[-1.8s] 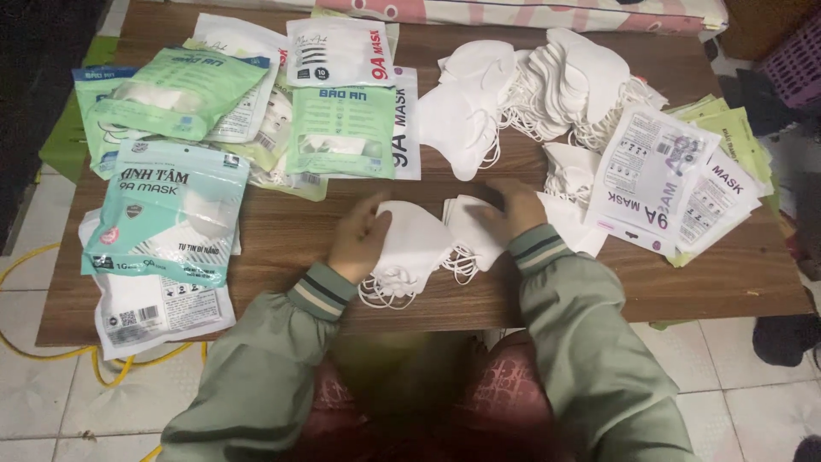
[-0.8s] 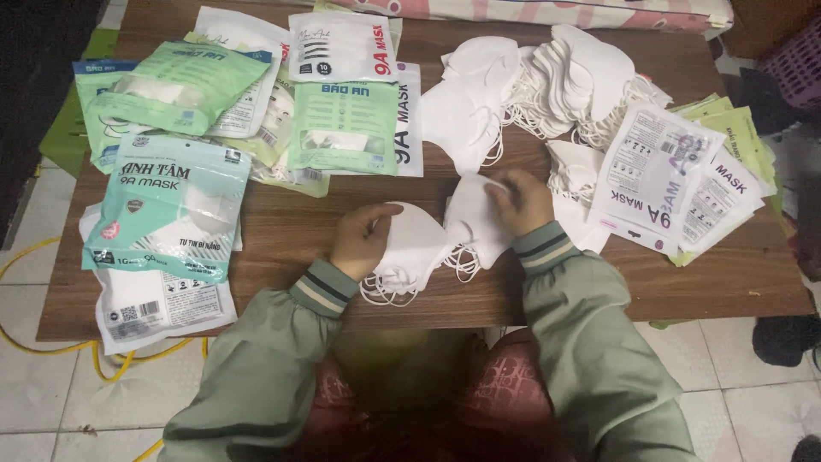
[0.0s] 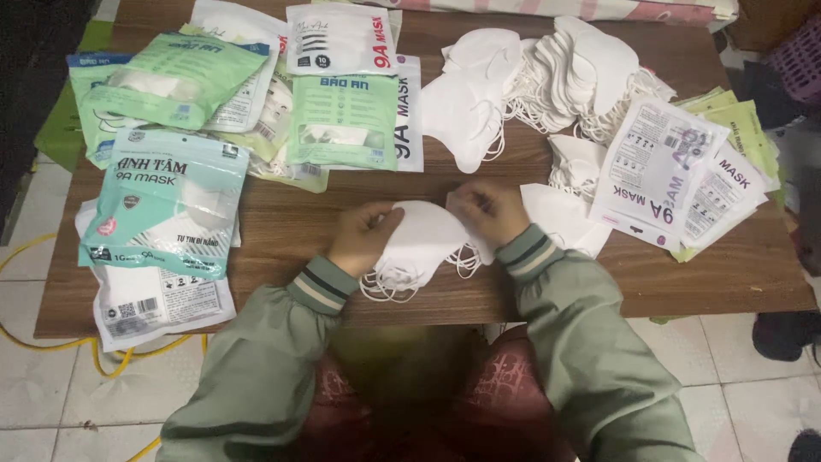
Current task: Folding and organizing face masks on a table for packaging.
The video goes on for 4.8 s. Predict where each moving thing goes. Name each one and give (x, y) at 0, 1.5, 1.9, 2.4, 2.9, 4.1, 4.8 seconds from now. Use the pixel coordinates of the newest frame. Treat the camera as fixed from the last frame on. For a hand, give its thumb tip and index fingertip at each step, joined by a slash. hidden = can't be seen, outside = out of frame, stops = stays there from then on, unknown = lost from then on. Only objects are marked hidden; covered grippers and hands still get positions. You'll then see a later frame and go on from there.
white folded mask: hidden (474, 224) (479, 216) (440, 239) (422, 233) hidden hidden
white folded mask: hidden hidden hidden hidden hidden (477, 195) (445, 230)
left hand: (401, 213)/(404, 211) (399, 215)/(402, 213) (394, 208)/(395, 204) (401, 209)/(409, 207) (402, 208)/(408, 207) (388, 201)/(394, 203) (398, 207)/(404, 208)
right hand: (454, 205)/(455, 197) (483, 218)/(485, 195) (495, 189)/(497, 183) (445, 221)/(446, 216) (446, 209)/(450, 200) (493, 169)/(500, 164) (453, 198)/(455, 193)

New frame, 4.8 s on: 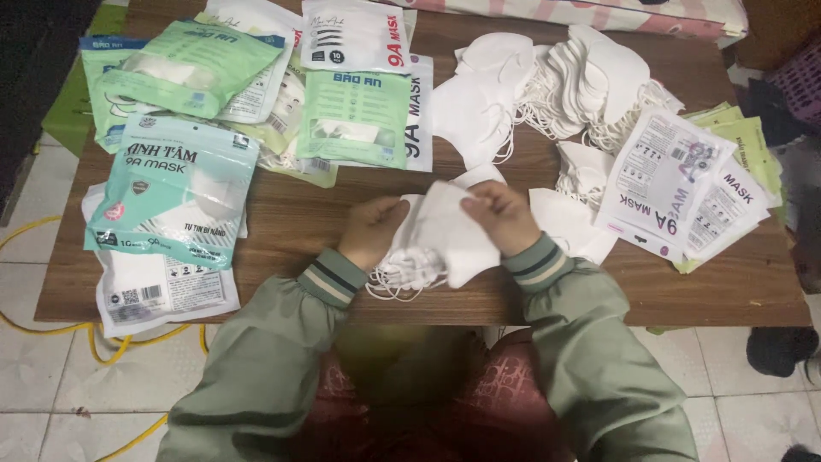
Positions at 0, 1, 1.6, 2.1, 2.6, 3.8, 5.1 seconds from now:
stack of white folded masks: (408, 254) (420, 248) (424, 251) (418, 254) (426, 249) (427, 256) (403, 265)
white folded mask: (454, 231) (432, 237) hidden hidden hidden hidden hidden
white folded mask: (480, 177) (480, 177) (481, 199) (483, 182) (430, 238) (432, 248) (394, 193)
left hand: (408, 205)/(413, 207) (403, 215)/(421, 210) (407, 220)/(421, 211) (414, 210)/(417, 213) (420, 216)/(420, 227) (421, 223)/(422, 219) (357, 171)/(362, 166)
right hand: (464, 200)/(466, 195) (482, 226)/(501, 196) (485, 211)/(509, 187) (503, 181)/(503, 176) (441, 224)/(442, 227) (454, 221)/(446, 221) (410, 264)/(418, 222)

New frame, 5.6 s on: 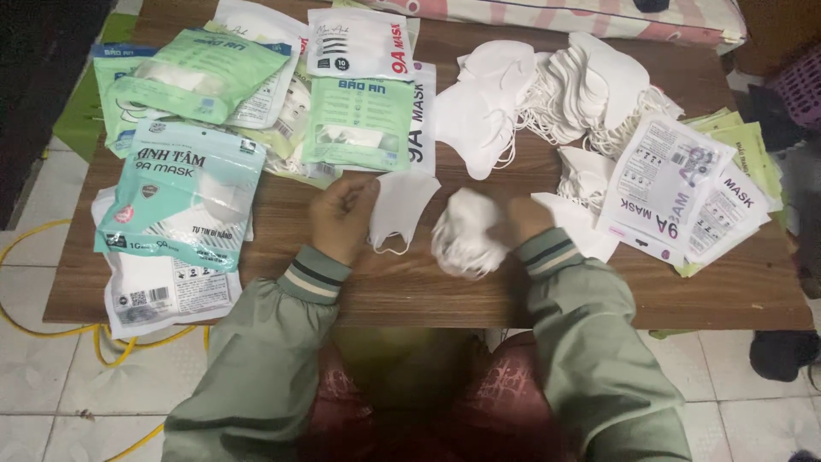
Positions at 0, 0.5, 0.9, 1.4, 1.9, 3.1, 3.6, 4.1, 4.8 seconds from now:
stack of white folded masks: (468, 235) (490, 214) (502, 209) stops
small stack of white folded masks: hidden hidden hidden hidden (426, 248) (424, 237) (424, 236) (409, 234) (432, 246)
white folded mask: hidden hidden (490, 203) (468, 226) (433, 245) hidden hidden hidden hidden
white folded mask: hidden hidden hidden hidden hidden (491, 203) (491, 205) (458, 241) (440, 247)
left hand: (371, 185)/(374, 181) (391, 199)/(396, 193) (386, 200)/(392, 198) (393, 199)/(394, 195) (412, 213)/(419, 207) (408, 214)/(413, 209) (407, 212)/(412, 207) (406, 207)/(407, 200) (424, 229)/(433, 209)
right hand: (489, 234)/(492, 206) (505, 201)/(499, 177) (495, 199)/(489, 192) (479, 203)/(480, 197) (440, 225)/(437, 219) (482, 212)/(505, 182) (494, 193)/(504, 173) (462, 214)/(466, 205) (439, 219)/(443, 212)

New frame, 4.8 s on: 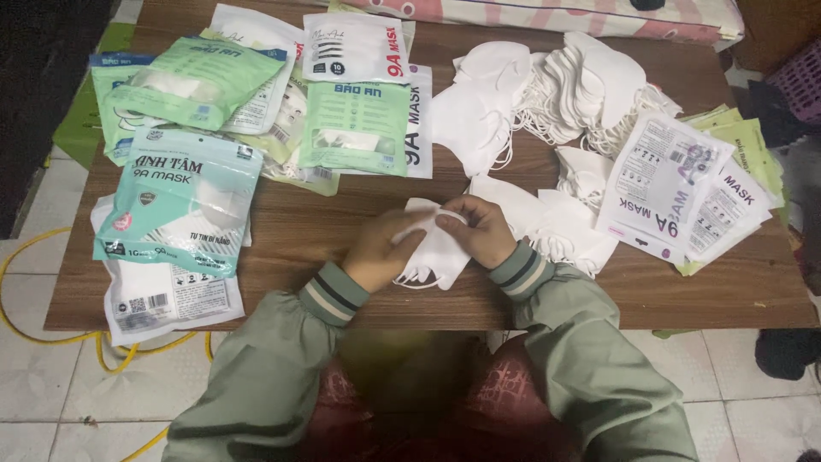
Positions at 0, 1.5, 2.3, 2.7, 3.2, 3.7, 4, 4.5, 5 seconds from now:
small stack of white folded masks: (430, 246) (417, 231) (423, 247) (422, 239) (423, 240) (423, 238) (415, 232) (400, 219) (419, 253)
white folded mask: hidden (486, 205) (436, 242) (431, 233) hidden hidden hidden hidden hidden
white folded mask: hidden hidden hidden (479, 200) (479, 200) (482, 204) (480, 199) (467, 225) (447, 245)
left hand: (421, 230)/(430, 209) (408, 226)/(414, 215) (420, 229)/(419, 234) (410, 224)/(407, 230) (411, 224)/(406, 231) (411, 224)/(405, 231) (403, 217)/(395, 226) (389, 209)/(383, 211) (416, 229)/(413, 236)
right hand: (437, 219)/(440, 212) (501, 184)/(506, 181) (445, 217)/(444, 207) (468, 224)/(482, 187) (478, 222)/(498, 188) (492, 197)/(496, 184) (497, 184)/(500, 179) (472, 213)/(471, 206) (451, 225)/(452, 219)

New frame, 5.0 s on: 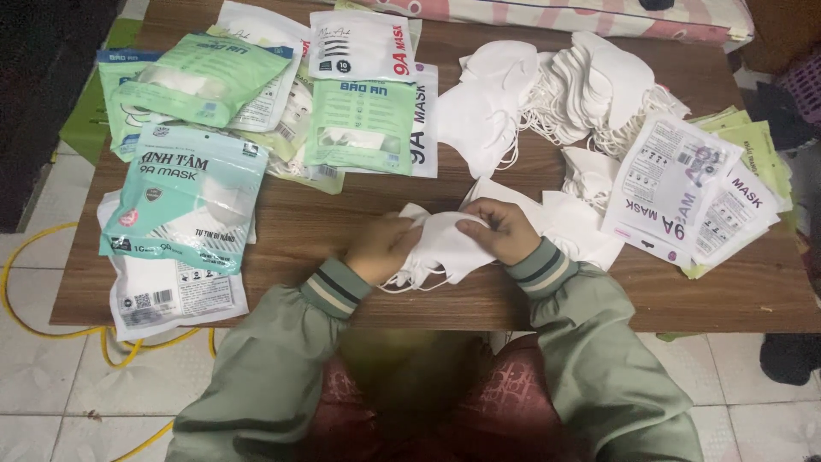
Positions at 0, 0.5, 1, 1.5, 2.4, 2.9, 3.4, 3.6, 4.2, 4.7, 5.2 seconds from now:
small stack of white folded masks: (423, 252) (437, 250) (436, 245) (437, 242) (435, 240) (433, 244) (418, 236) (414, 238) (420, 233) (394, 230) (394, 237)
white folded mask: hidden hidden hidden hidden hidden hidden hidden hidden (475, 198) (463, 193) (405, 241)
left hand: (421, 228)/(418, 235) (425, 228)/(418, 247) (421, 219)/(419, 242) (419, 220)/(419, 234) (415, 214)/(423, 230) (423, 220)/(426, 225) (409, 217)/(411, 218) (402, 220)/(403, 218) (408, 212)/(405, 219) (379, 206)/(360, 229) (386, 204)/(387, 204)
right hand: (456, 224)/(457, 218) (454, 221)/(451, 214) (454, 221)/(451, 214) (455, 218)/(451, 207) (453, 219)/(449, 206) (445, 222)/(443, 204) (495, 219)/(507, 190) (493, 221)/(508, 186) (493, 202)/(493, 191) (469, 211)/(471, 194) (419, 226)/(419, 214)

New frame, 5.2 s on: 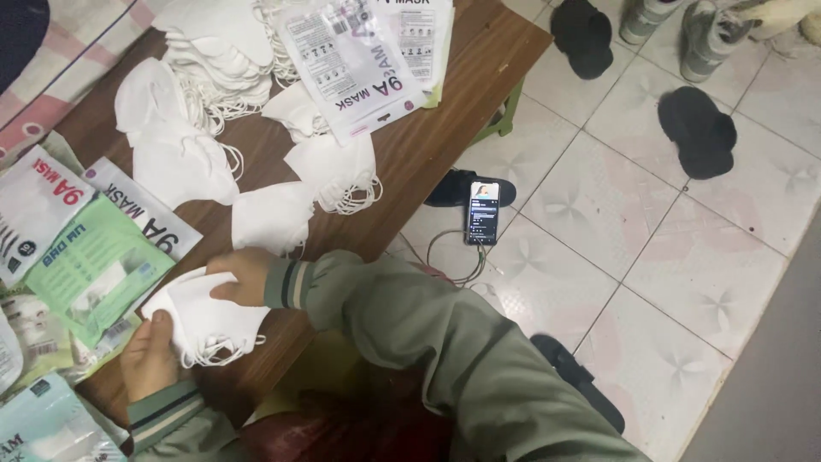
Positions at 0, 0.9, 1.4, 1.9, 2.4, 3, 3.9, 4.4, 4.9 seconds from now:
small stack of white folded masks: (205, 321) (226, 291) (222, 301) (221, 295) (212, 294) (227, 299) (220, 302) (226, 301) (208, 311)
white folded mask: hidden (265, 214) (265, 214) (233, 201) (224, 282) (256, 288) hidden hidden hidden
white folded mask: hidden hidden hidden hidden hidden hidden (244, 219) (239, 227) (226, 267)
left hand: (162, 315)/(172, 306) (188, 297)/(194, 297) (186, 302)/(187, 299) (184, 297)/(185, 293) (180, 300)/(144, 283) (189, 303)/(180, 300) (181, 307)/(176, 303) (190, 301)/(186, 299) (173, 306)/(174, 297)
right hand: (211, 294)/(207, 282) (245, 234)/(246, 221) (268, 234)/(259, 194) (227, 195)/(225, 188) (215, 244)/(218, 242) (217, 241)/(215, 236) (261, 225)/(238, 185) (242, 196)/(243, 195) (210, 230)/(206, 226)

